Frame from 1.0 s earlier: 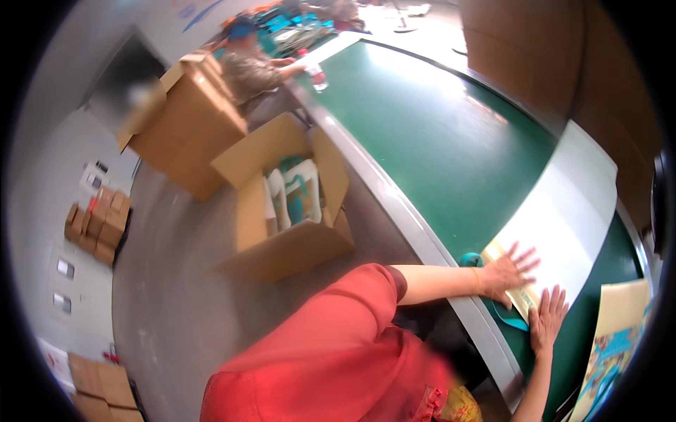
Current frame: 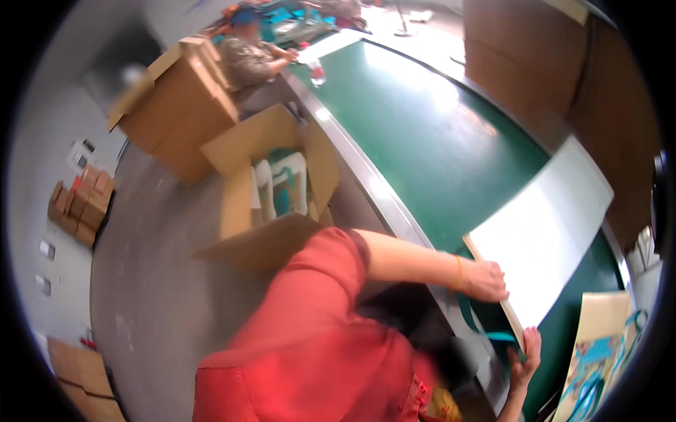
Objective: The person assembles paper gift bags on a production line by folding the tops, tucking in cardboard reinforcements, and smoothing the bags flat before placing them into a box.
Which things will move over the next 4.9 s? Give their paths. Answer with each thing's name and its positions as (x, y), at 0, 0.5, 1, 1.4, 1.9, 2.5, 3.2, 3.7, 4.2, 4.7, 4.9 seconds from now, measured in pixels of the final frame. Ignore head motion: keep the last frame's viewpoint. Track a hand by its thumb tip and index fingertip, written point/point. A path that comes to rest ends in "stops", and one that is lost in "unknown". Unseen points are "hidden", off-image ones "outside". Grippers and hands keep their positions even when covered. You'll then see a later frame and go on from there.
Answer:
gold and teal paper gift bag with white interior: (544, 234) (544, 241) (520, 264) (532, 261) (522, 258) (528, 256) (527, 253) (532, 248) (526, 252) (524, 256) (522, 257)
left hand: (495, 293)/(494, 289) (479, 294)/(485, 293) (467, 240)/(477, 240) (467, 245)/(472, 242) (486, 250)/(497, 225) (512, 276)/(523, 251) stops
right hand: (510, 348)/(527, 331) (511, 337)/(514, 330) (484, 377)/(490, 369) (575, 303)/(573, 293) (559, 268)/(556, 283) (590, 237)/(596, 243) (595, 228)/(604, 237) (602, 217)/(598, 217) (584, 230)/(581, 223) (571, 238)/(571, 229) (566, 225)/(568, 222)

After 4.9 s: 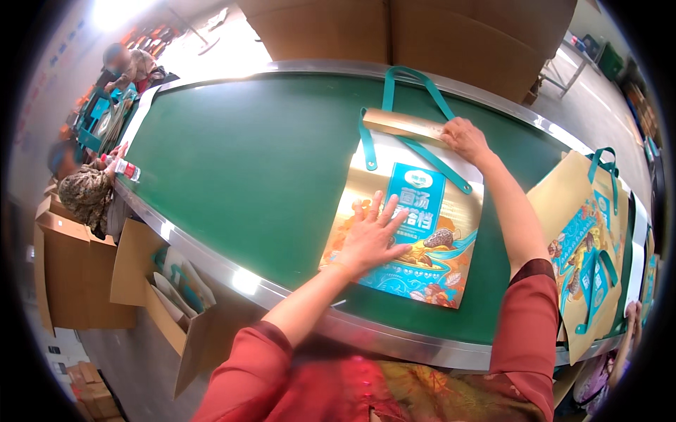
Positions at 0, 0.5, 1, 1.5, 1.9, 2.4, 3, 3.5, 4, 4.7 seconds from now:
gold and teal paper gift bag with white interior: (410, 211) (411, 210) (435, 217) (438, 162) (423, 256) (375, 269) (372, 271) (367, 153) (356, 148) (400, 213)
left hand: (406, 246)/(403, 210) (407, 246)/(405, 210) (387, 258)/(395, 229) (378, 289)/(380, 256) (345, 254)/(358, 243) (282, 126)/(282, 104) (325, 262)/(335, 247) (317, 194)/(320, 200) (322, 192)/(313, 192) (350, 257)/(343, 243)
right hand: (443, 137)/(444, 131) (447, 128)/(437, 110) (510, 132)/(490, 108) (542, 171)/(536, 166) (486, 317)/(487, 302) (429, 383)/(438, 356) (410, 389)/(395, 358) (427, 376)/(442, 327) (405, 185)/(427, 164) (404, 268)/(417, 232)

